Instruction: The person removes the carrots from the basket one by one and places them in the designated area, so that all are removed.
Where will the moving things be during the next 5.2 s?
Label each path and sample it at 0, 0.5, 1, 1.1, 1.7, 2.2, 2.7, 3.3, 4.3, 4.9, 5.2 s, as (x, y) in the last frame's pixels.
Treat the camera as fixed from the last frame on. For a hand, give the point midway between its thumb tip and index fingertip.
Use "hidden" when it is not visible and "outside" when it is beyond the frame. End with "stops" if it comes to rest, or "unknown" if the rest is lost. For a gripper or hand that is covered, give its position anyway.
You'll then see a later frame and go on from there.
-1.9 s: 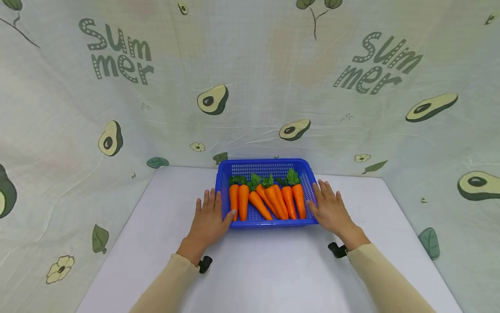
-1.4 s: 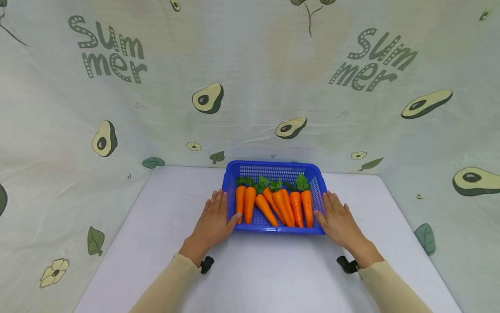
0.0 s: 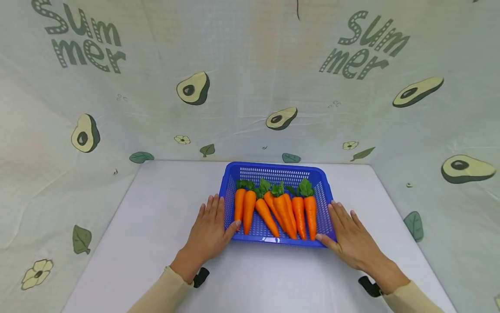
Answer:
orange toy carrot: (282, 212) (282, 212) (282, 212) (282, 212) (282, 212) (282, 212) (290, 210) (291, 210) (274, 190) (253, 181) (236, 177)

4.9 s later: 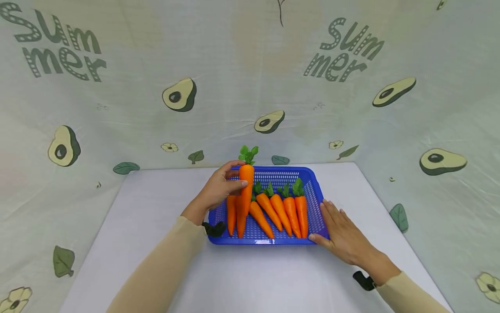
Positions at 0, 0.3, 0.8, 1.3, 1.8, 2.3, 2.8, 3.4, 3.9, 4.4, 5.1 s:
orange toy carrot: (246, 185) (228, 182) (178, 184) (161, 197) (156, 199) (158, 207) (172, 211) (189, 207) (188, 208) (187, 209) (193, 206)
left hand: (247, 174) (227, 171) (176, 174) (158, 184) (151, 188) (154, 197) (172, 202) (191, 199) (191, 201) (190, 202) (180, 193)

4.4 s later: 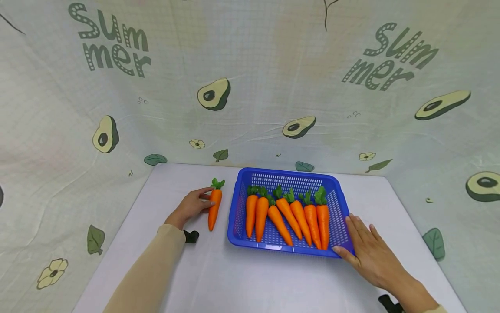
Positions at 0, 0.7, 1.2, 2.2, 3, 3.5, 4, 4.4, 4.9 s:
orange toy carrot: (262, 217) (262, 217) (262, 217) (262, 217) (263, 218) (274, 221) (281, 241) (281, 240) (285, 227)
left hand: (213, 198) (205, 188) (231, 176) (275, 186) (272, 199) (281, 209) (292, 233) (298, 243) (297, 226)

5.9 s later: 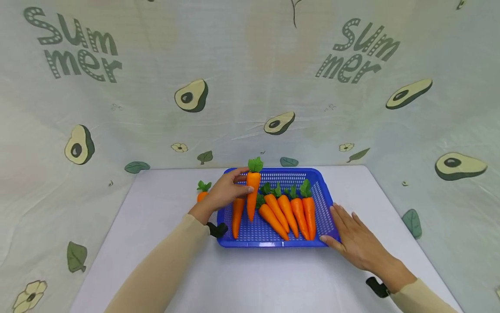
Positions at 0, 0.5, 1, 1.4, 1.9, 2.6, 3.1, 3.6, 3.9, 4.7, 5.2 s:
orange toy carrot: (252, 191) (215, 189) (179, 192) (177, 203) (182, 209) (186, 210) stops
left hand: (253, 180) (213, 176) (179, 181) (176, 191) (181, 198) stops

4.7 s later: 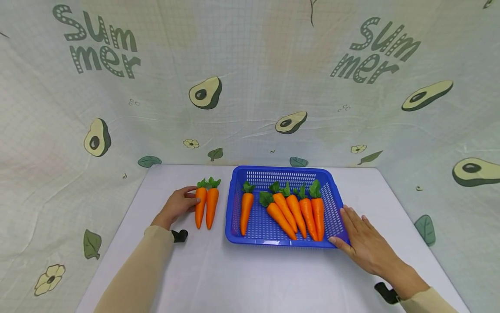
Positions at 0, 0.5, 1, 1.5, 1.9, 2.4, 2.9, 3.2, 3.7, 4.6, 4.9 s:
orange toy carrot: (280, 219) (280, 219) (280, 219) (280, 219) (280, 219) (280, 219) (282, 220) (284, 219) (289, 217) (297, 217) (297, 219)
left hand: (197, 195) (194, 194) (192, 193) (206, 180) (249, 182) (280, 191) (278, 203) (282, 208) (287, 202) (304, 208) (307, 214)

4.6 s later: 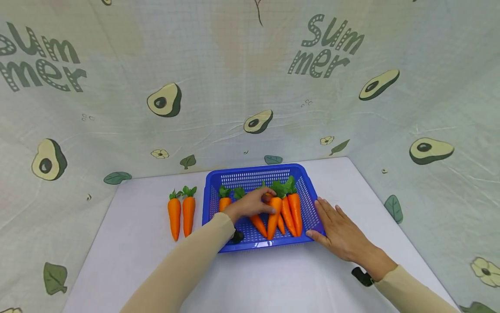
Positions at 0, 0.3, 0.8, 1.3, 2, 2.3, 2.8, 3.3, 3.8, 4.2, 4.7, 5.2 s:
orange toy carrot: (273, 216) (274, 218) (273, 215) (263, 198) (227, 186) (200, 186) (152, 199) (148, 211) (154, 216) (158, 216) stops
left hand: (279, 206) (282, 211) (280, 211) (269, 191) (228, 175) (199, 176) (150, 188) (146, 202) (151, 208) (155, 209) stops

